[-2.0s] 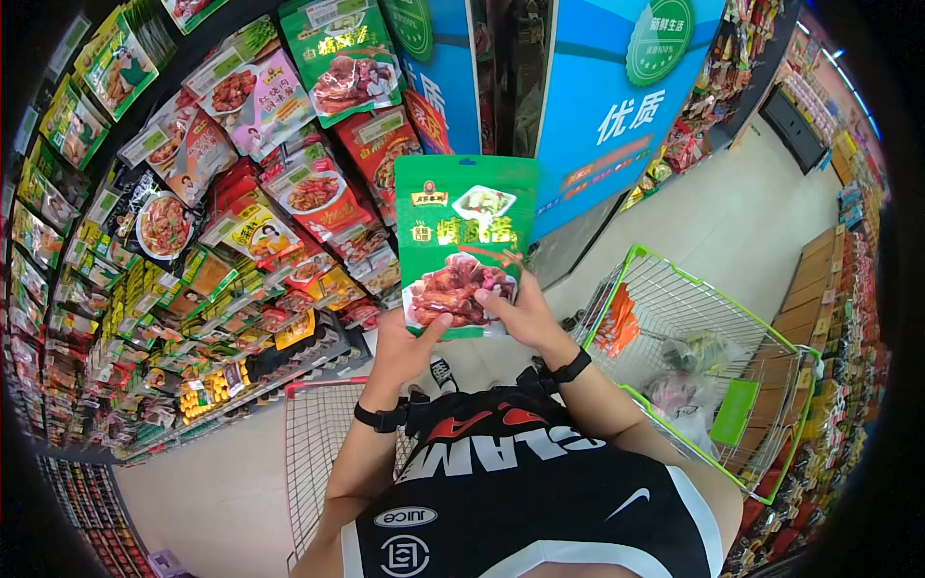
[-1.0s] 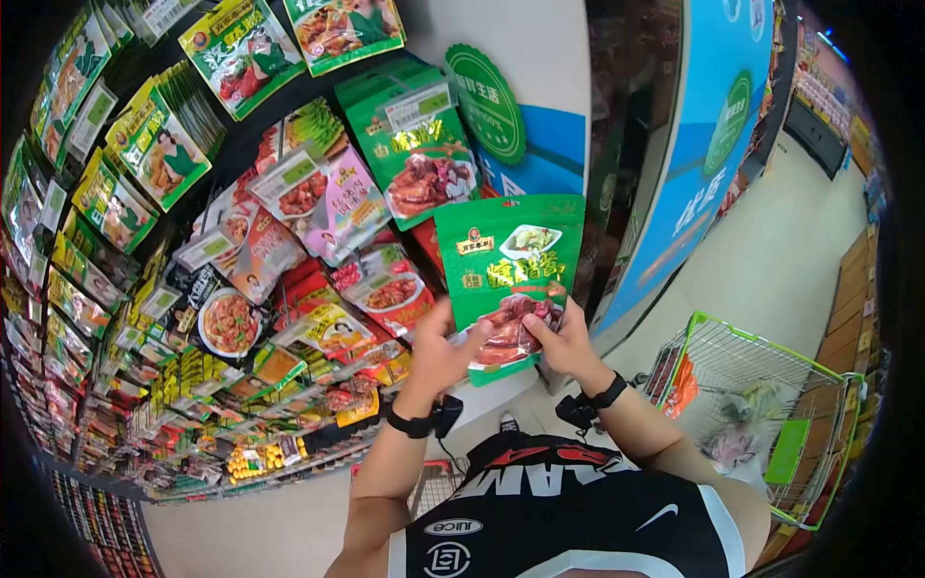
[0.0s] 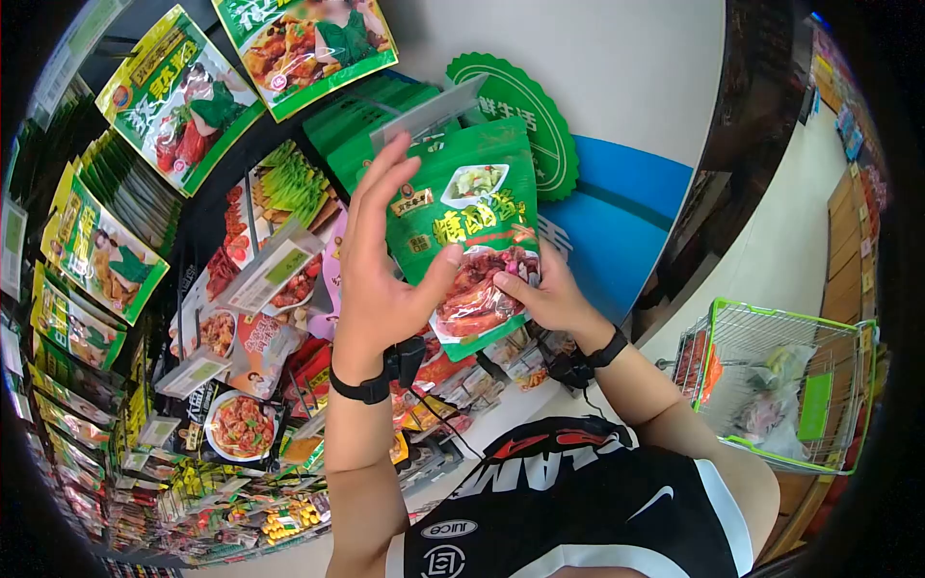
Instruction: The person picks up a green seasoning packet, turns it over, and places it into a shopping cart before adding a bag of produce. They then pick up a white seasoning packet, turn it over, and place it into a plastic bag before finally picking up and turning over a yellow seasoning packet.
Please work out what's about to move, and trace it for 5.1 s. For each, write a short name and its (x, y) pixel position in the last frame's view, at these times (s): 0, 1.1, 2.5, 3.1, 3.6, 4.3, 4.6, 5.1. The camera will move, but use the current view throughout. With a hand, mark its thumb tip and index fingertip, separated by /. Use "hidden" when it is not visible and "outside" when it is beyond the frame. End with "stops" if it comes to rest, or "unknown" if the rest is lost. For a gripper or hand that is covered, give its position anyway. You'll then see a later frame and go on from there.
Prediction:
green seasoning packet: (465, 234) (452, 232) (453, 183) (448, 220) stops
green-trimmed shopping cart: (773, 387) (773, 387) (773, 387) (773, 387) (770, 394) (760, 405) (768, 422) (767, 444)
left hand: (452, 243)/(415, 160) (458, 246)/(431, 177) (485, 244)/(478, 171) (572, 449)/(571, 438) (521, 550)/(513, 545) (528, 567)/(525, 564) outside outside
right hand: (498, 276)/(498, 226) (484, 265)/(482, 225) (616, 384)/(606, 378) (668, 433)/(667, 419) (685, 426)/(692, 421) (676, 442)/(681, 433) (667, 470)/(673, 453) (645, 519)/(654, 509)

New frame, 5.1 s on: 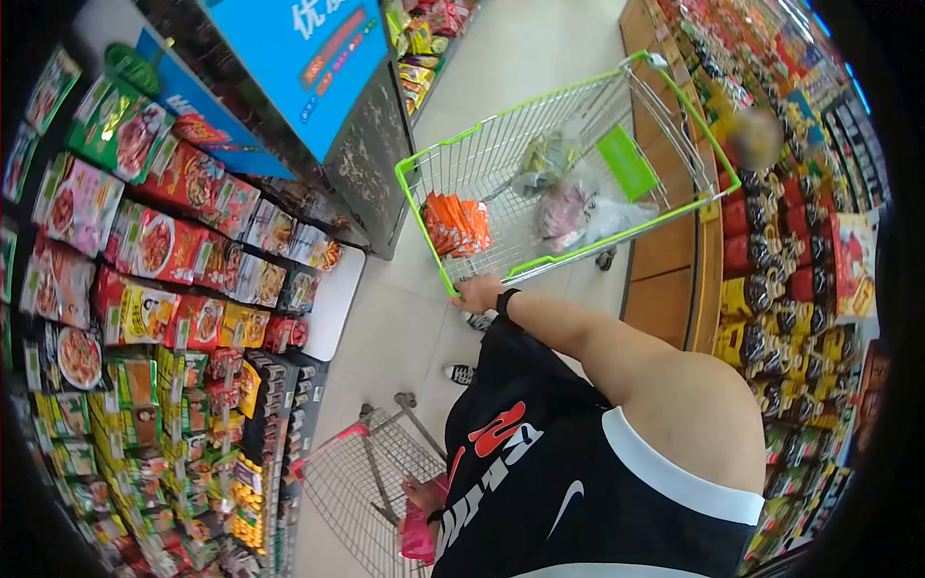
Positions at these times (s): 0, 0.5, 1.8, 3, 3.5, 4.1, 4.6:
red-trimmed shopping cart: (373, 499) (400, 482) hidden (404, 496) stops
clear plastic bag with black logo: (610, 217) (610, 217) (610, 217) (495, 251) (517, 256) (503, 276) (497, 264)
left hand: (409, 476)/(408, 476) (426, 447)/(408, 451) (508, 291)/(496, 291) (532, 232)/(524, 227) (553, 227)/(547, 232) (542, 243)/(533, 249) (537, 234)/(528, 241)
right hand: (449, 302)/(461, 292) (483, 271)/(488, 271) (562, 262)/(561, 261) (558, 216)/(555, 222) (576, 210)/(571, 209) (556, 240)/(563, 236) (557, 232)/(565, 230)

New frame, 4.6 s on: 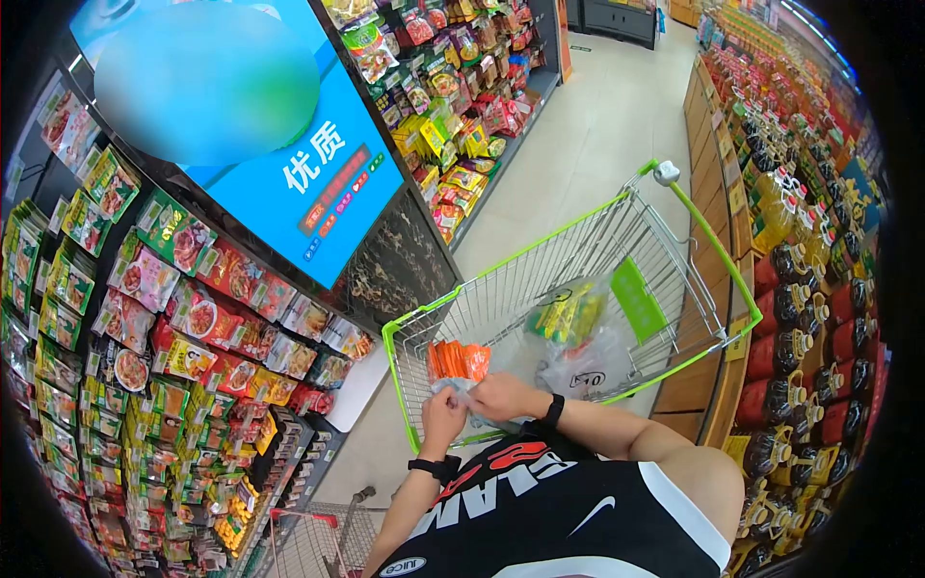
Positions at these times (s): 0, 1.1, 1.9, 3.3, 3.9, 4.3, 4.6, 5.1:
clear plastic bag with black logo: (465, 402) (463, 398) (462, 404) (438, 408) (441, 399) (452, 411) (466, 404) (481, 411)
stack of blue packets: hidden (466, 406) (462, 418) (420, 415) (404, 416) (412, 428) (440, 426) (452, 441)
left hand: (464, 399)/(452, 404) (447, 398)/(443, 408) (451, 407)/(444, 408) (434, 407)/(428, 399) (430, 414)/(421, 399) (421, 414)/(412, 398) (424, 399)/(420, 385) (442, 408)/(440, 399)
right hand: (470, 405)/(486, 402) (454, 393)/(467, 397) (453, 411)/(462, 410) (458, 449)/(444, 432) (446, 434)/(431, 415) (449, 435)/(450, 429) (458, 437)/(458, 433) (453, 447)/(465, 437)

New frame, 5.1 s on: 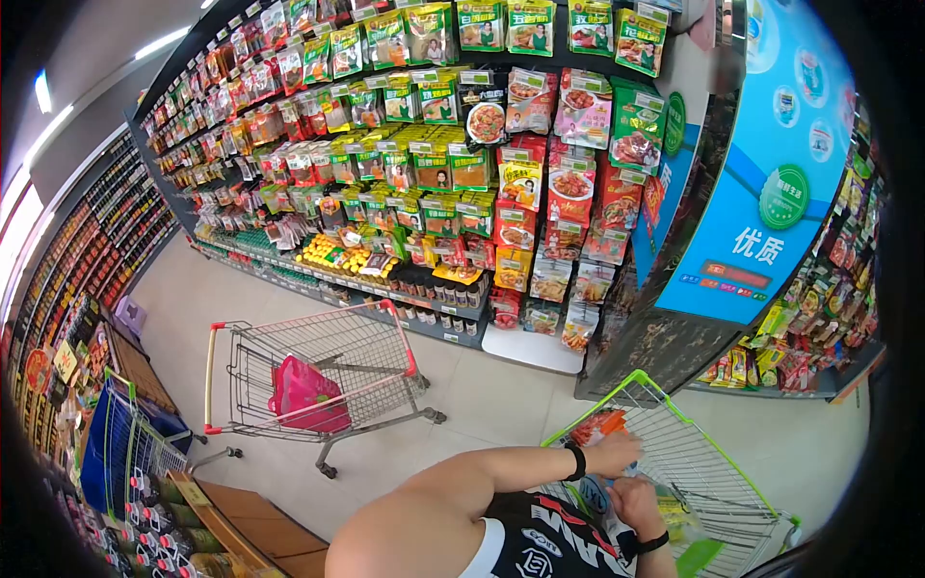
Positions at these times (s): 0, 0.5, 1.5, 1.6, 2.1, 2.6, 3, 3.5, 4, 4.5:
clear plastic bag with black logo: (600, 488) (611, 484) (624, 495) (625, 494) (646, 483) (640, 471) (636, 466) (635, 485) (640, 498) (629, 486)
stack of blue packets: (603, 486) (614, 478) (625, 486) (626, 486) (639, 487) (634, 476) (629, 469) (627, 490) (631, 501) (620, 494)
left hand: (628, 464)/(633, 459) (643, 446)/(645, 441) (643, 449)/(648, 446) (642, 450)/(649, 447) (660, 458)/(662, 457) (650, 443)/(651, 447) (646, 442)/(646, 445) (635, 476)/(634, 463) (621, 509)/(633, 500) (628, 501)/(630, 497)
right hand: (608, 491)/(618, 497) (619, 483)/(636, 474) (642, 514)/(648, 517) (647, 515)/(653, 515) (647, 509)/(664, 489) (637, 486)/(636, 483) (637, 484)/(639, 483) (639, 505)/(640, 504) (640, 511)/(639, 510) (637, 501)/(636, 504)

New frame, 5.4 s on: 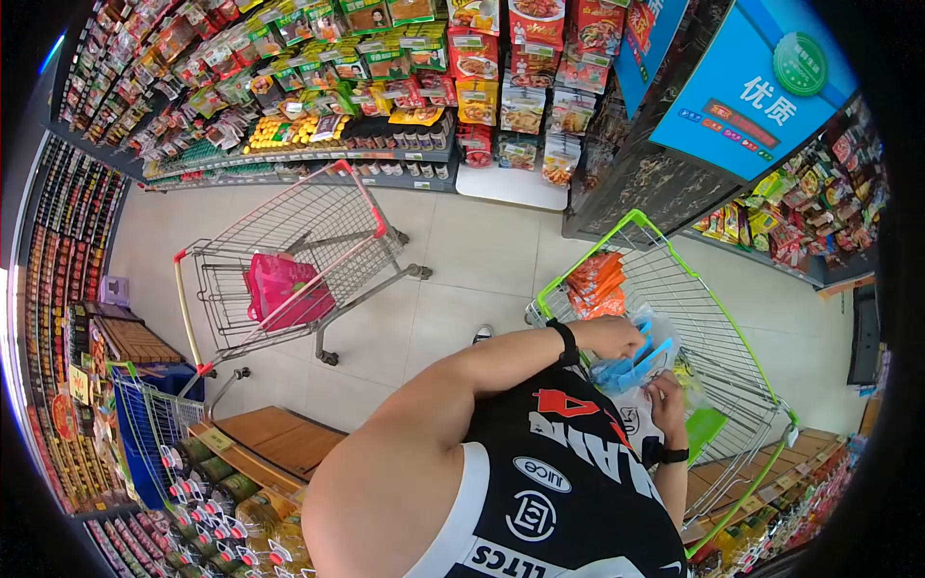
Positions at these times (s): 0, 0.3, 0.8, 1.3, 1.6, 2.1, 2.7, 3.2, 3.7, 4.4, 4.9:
stack of blue packets: (636, 358) (639, 356) (640, 352) (639, 352) (642, 348) (639, 348) (634, 341) (633, 350) (642, 352) (644, 352) (615, 354)
left hand: (627, 356)/(624, 355) (626, 372)/(625, 363) (619, 374)/(619, 370) (615, 379)/(617, 377) (619, 376)/(622, 374) (612, 384)/(616, 366) (614, 376)/(615, 370) (608, 360)/(605, 356) (612, 350)/(610, 347) (617, 353)/(614, 346) (626, 365)/(614, 347)
right hand: (650, 386)/(649, 391) (652, 379)/(650, 387) (627, 380)/(631, 379) (624, 385)/(626, 382) (629, 384)/(632, 385) (621, 391)/(627, 384) (622, 380)/(628, 383) (636, 387)/(641, 390) (649, 392)/(654, 399) (640, 389)/(645, 390) (628, 381)/(635, 383)

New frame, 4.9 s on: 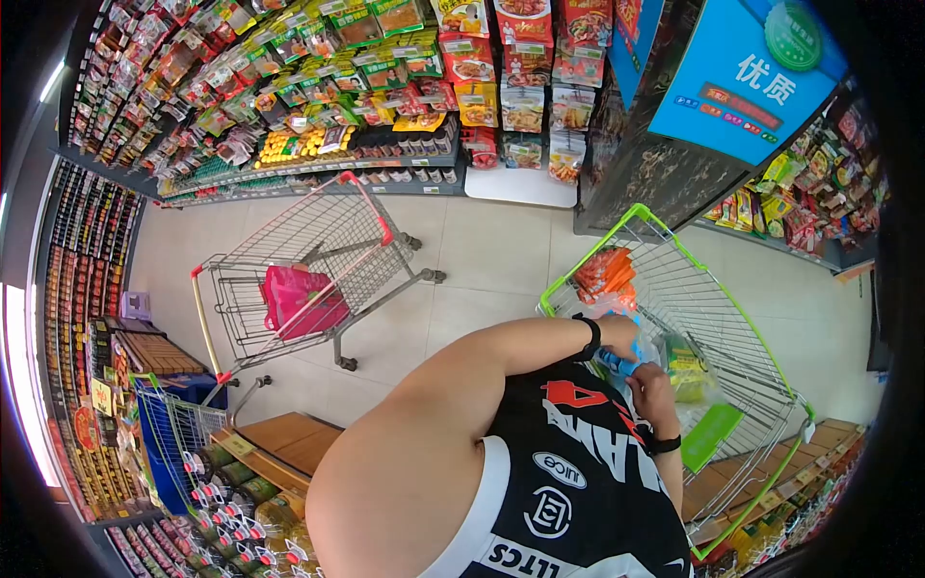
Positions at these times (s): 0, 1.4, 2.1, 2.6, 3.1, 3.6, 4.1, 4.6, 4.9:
clear plastic bag with black logo: (630, 344) (642, 367) (638, 357) (646, 348) (655, 338) (659, 286) (678, 290) (694, 317) (681, 311)
stack of blue packets: (620, 353) (622, 349) (615, 347) (617, 336) (627, 318) (628, 283) (639, 281) (645, 293) (632, 302)
left hand: (631, 363)/(620, 345) (630, 363)/(610, 318) (629, 353)/(607, 315) (636, 345)/(625, 317) (617, 325)/(631, 316) (602, 276)/(618, 270) (618, 277)/(634, 272) (636, 287)/(654, 285) (640, 295)/(660, 294)
right hand: (631, 380)/(638, 383) (620, 390)/(627, 389) (628, 384)/(634, 387) (624, 372)/(630, 372) (588, 344)/(592, 339) (543, 341)/(550, 338) (541, 335)/(546, 326) (564, 359)/(571, 344) (697, 354)/(727, 331)

